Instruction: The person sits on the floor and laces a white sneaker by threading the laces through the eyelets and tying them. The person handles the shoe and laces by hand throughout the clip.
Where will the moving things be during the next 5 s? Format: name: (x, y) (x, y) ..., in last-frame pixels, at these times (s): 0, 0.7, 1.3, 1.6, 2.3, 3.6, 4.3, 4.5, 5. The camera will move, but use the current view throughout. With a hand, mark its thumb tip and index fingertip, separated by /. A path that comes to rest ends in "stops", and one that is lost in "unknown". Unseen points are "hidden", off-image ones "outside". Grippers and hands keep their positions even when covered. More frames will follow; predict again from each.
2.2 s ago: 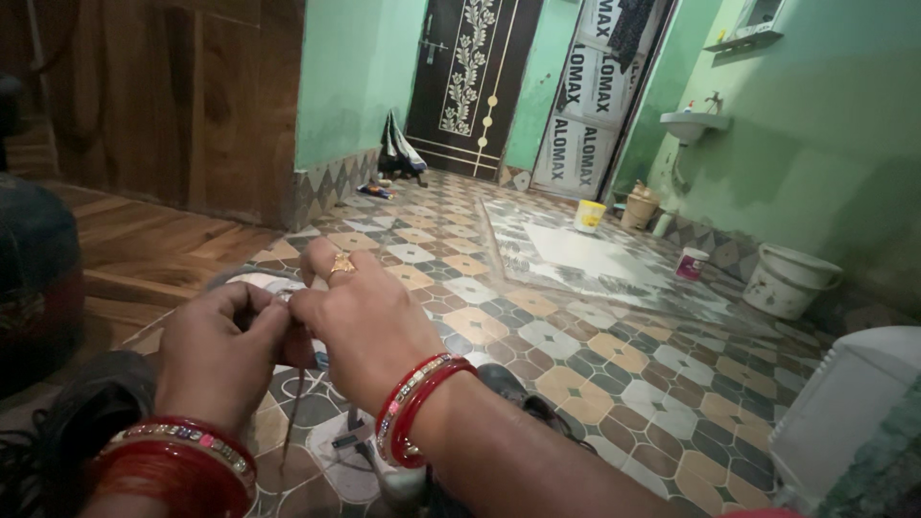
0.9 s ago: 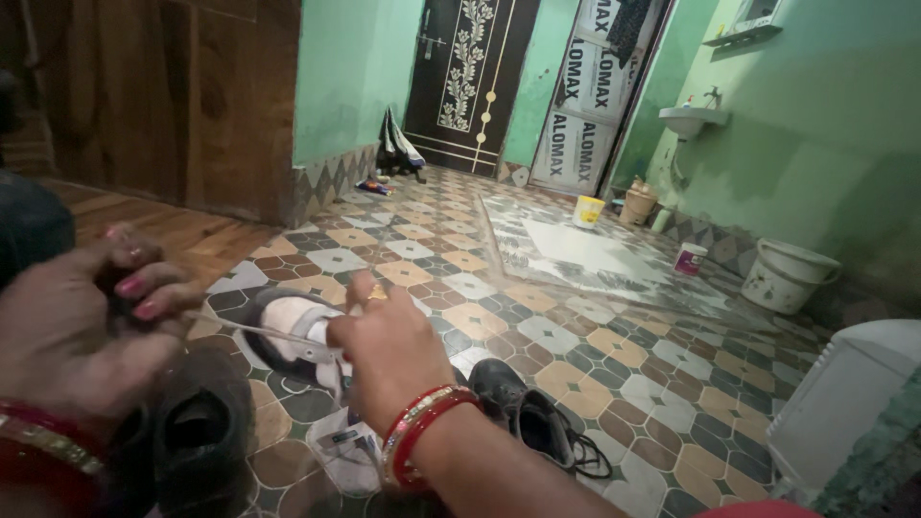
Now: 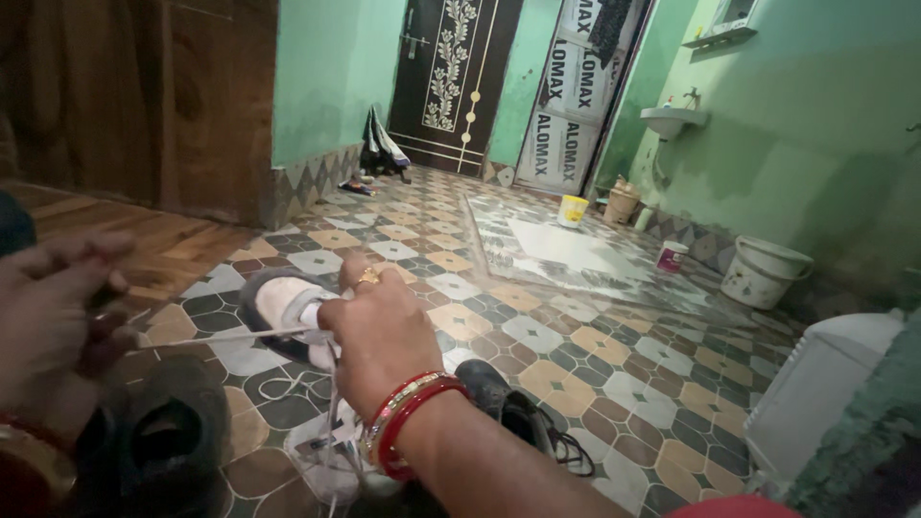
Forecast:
white sneaker with blue and yellow trim: (302, 319) (286, 307) (249, 305) (236, 302) (267, 304) (276, 299) (256, 300) (257, 296) (267, 304)
white shoelace: (230, 338) (282, 305) (266, 371) (250, 382) (266, 375) (266, 357) (242, 283) (246, 275) (262, 280)
left hand: (110, 255)/(134, 255) (244, 282)/(259, 307) (238, 284)/(242, 334) (235, 287)/(230, 320) (236, 289)/(246, 328) (271, 287)/(269, 276) (230, 284)/(185, 275) (240, 284)/(196, 268) (255, 284)/(223, 254)
right hand: (332, 350)/(321, 330) (327, 342)/(307, 318) (308, 330)/(273, 315) (258, 319)/(273, 324) (294, 286)/(303, 275) (300, 285)/(304, 271) (273, 319)/(267, 270) (281, 323)/(272, 264) (306, 303)/(279, 259)

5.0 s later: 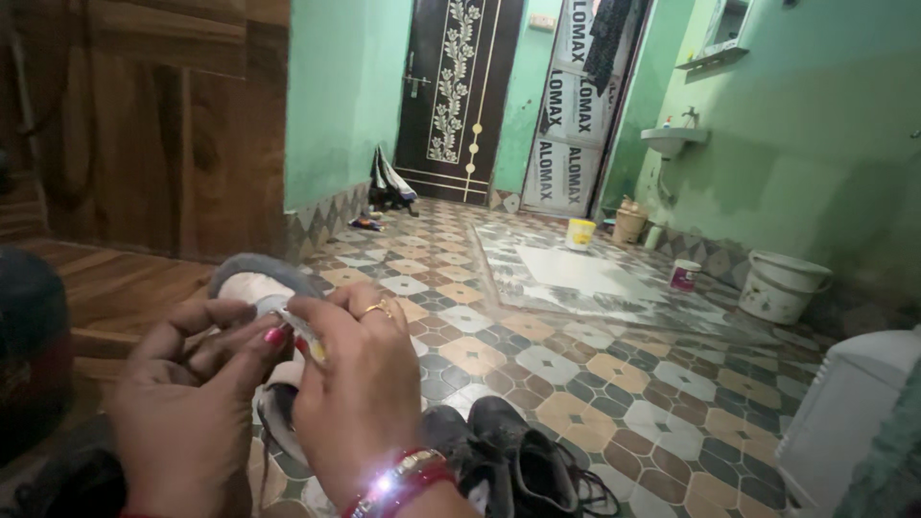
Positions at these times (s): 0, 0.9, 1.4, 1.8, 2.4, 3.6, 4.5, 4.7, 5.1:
white sneaker with blue and yellow trim: (285, 353) (293, 350) (285, 351) (279, 358) (266, 359) (301, 374) (303, 387) (302, 396) (297, 379)
white shoelace: (279, 328) (285, 319) (277, 314) (279, 327) (268, 344) hidden hidden hidden hidden
left hand: (273, 333)/(242, 305) (272, 327)/(274, 311) (269, 323)/(260, 321) (277, 331)/(271, 326) (266, 351)/(264, 346) (273, 343)/(267, 332) (280, 356)/(266, 344) (284, 363)/(266, 348) (279, 375)/(263, 356)
right hand: (321, 351)/(295, 310) (325, 335)/(309, 307) (318, 331)/(298, 300) (311, 345)/(289, 316) (283, 360)/(279, 334) (286, 338)/(316, 276) (306, 343)/(318, 291) (292, 353)/(323, 303) (278, 380)/(316, 342)

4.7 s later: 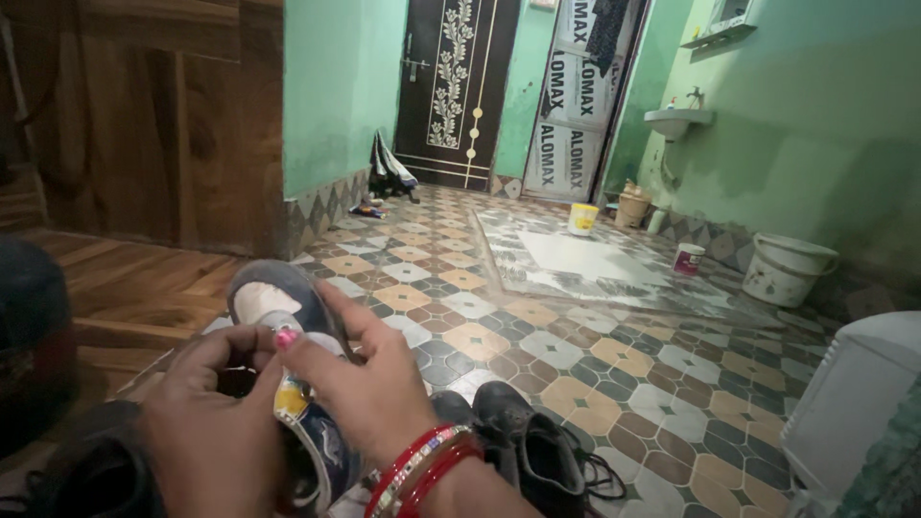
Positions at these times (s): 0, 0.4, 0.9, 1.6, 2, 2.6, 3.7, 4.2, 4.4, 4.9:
white sneaker with blue and yellow trim: (299, 386) (293, 369) (313, 364) (306, 381) (314, 398) (318, 411) (316, 414) (313, 394) (321, 398) (324, 407)
white shoelace: hidden hidden (296, 344) (310, 330) (318, 333) (307, 343) (308, 334) (295, 323) (294, 322) (303, 333)
left hand: (280, 352)/(262, 338) (275, 365)/(259, 346) (299, 356)/(277, 354) (283, 329)/(286, 329) (294, 341)/(290, 335) (301, 368)/(263, 318) (314, 355)/(267, 309) (302, 331)/(240, 303) (294, 337)/(236, 317) (293, 339)/(244, 303)
right hand: (287, 343)/(319, 291) (272, 370)/(311, 331) (315, 353)/(344, 333) (329, 352)/(355, 327) (348, 354)/(336, 339) (345, 352)/(325, 339) (347, 342)/(323, 324) (336, 324)/(309, 307) (324, 322)/(313, 306) (338, 325)/(324, 324)

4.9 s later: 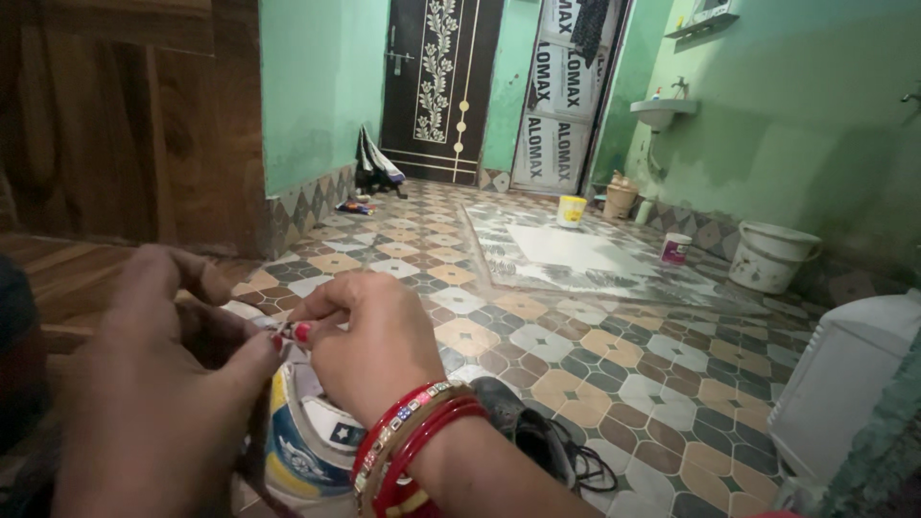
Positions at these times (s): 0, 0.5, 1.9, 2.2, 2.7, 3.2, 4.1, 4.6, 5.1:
white sneaker with blue and yellow trim: (302, 410) (298, 411) (319, 414) (314, 404) (318, 395) (318, 403) (303, 378) (305, 335) (307, 326)
white shoelace: (279, 334) (274, 332) (290, 318) (289, 318) (288, 316) (287, 315) (291, 315) (294, 393) (305, 391)
left hand: (268, 341)/(216, 305) (270, 349)/(224, 305) (286, 343)/(274, 303) (283, 357)/(303, 331) (289, 341)/(286, 321) (284, 344)/(233, 292) (284, 329)/(228, 297) (280, 324)/(230, 308) (278, 320)/(228, 312)
right hand: (315, 325)/(301, 324) (316, 335)/(296, 327) (317, 328)/(320, 321) (331, 328)/(329, 322) (339, 332)/(322, 319) (316, 325)/(310, 314) (321, 328)/(323, 306) (333, 314)/(330, 305) (338, 308)/(326, 303)

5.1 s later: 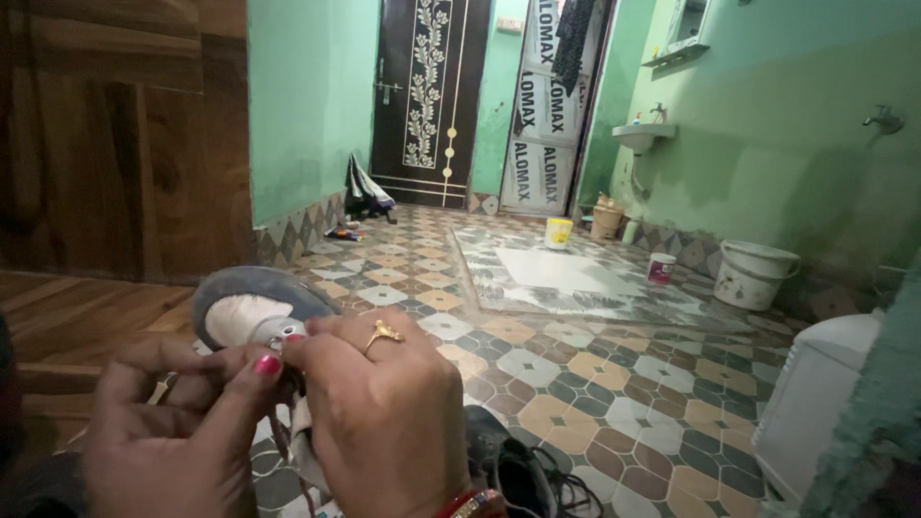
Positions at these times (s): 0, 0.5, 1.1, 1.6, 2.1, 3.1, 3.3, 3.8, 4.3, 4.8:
white sneaker with blue and yellow trim: (281, 367) (273, 386) (316, 470) (323, 472) (326, 463) (335, 471) (335, 468) (326, 470) (337, 463) (321, 462)
white shoelace: (281, 432) (259, 441) (290, 390) (306, 397) (313, 396) (306, 388) (303, 402) (297, 395) (303, 371) (309, 382)
left hand: (254, 360)/(203, 354) (248, 371)/(205, 362) (284, 406)/(239, 396) (273, 471)/(313, 403) (272, 491)/(294, 424) (311, 419)/(262, 383) (304, 425)/(255, 395) (293, 417)/(252, 389) (289, 396)/(259, 346) (300, 402)/(266, 367)
right hand: (309, 350)/(297, 346) (311, 372)/(295, 344) (334, 406)/(319, 401) (349, 408)/(329, 400) (364, 398)/(343, 385) (352, 400)/(336, 401) (335, 394)/(323, 389) (333, 404)/(321, 399) (332, 374)/(316, 371) (327, 385)/(314, 389)

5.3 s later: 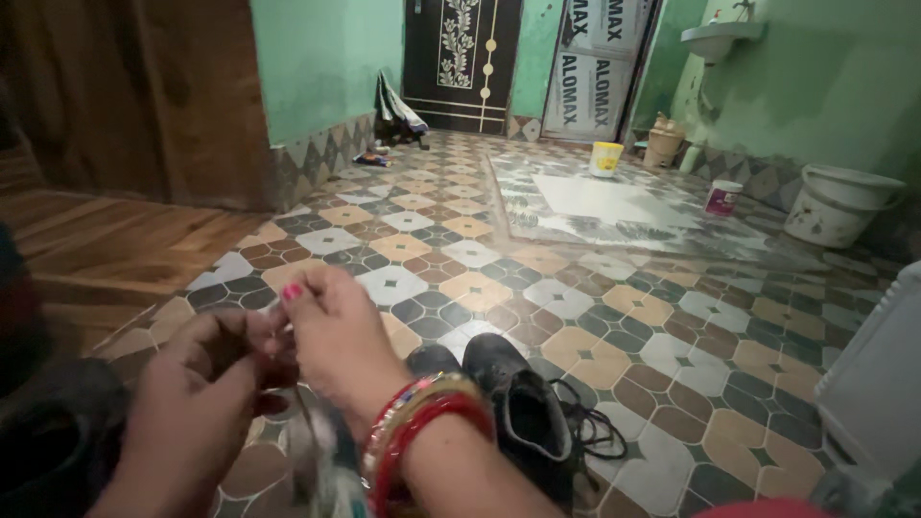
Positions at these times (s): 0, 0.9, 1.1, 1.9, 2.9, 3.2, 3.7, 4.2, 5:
white sneaker with blue and yellow trim: (309, 446) (330, 512) (323, 507) (289, 450) (270, 502) stops
white shoelace: (299, 388) (370, 401) (329, 450) (302, 414) (278, 455) (204, 476) (293, 391) (287, 441) (285, 454)
left hand: (259, 359)/(268, 341) (293, 469)/(291, 446) (295, 471)/(296, 457) (254, 413)/(258, 407) (232, 382)/(230, 381) (248, 394)/(244, 379) (270, 391)/(283, 376) (295, 405)/(311, 390) (230, 424)/(237, 421)
right hand: (288, 290)/(279, 295) (394, 365)/(382, 370) (349, 396)/(360, 394) (316, 417)/(317, 397) (308, 431)/(308, 429) (286, 324)/(264, 336) (323, 314)/(289, 318) (326, 322)/(290, 322) (303, 467)/(315, 450)

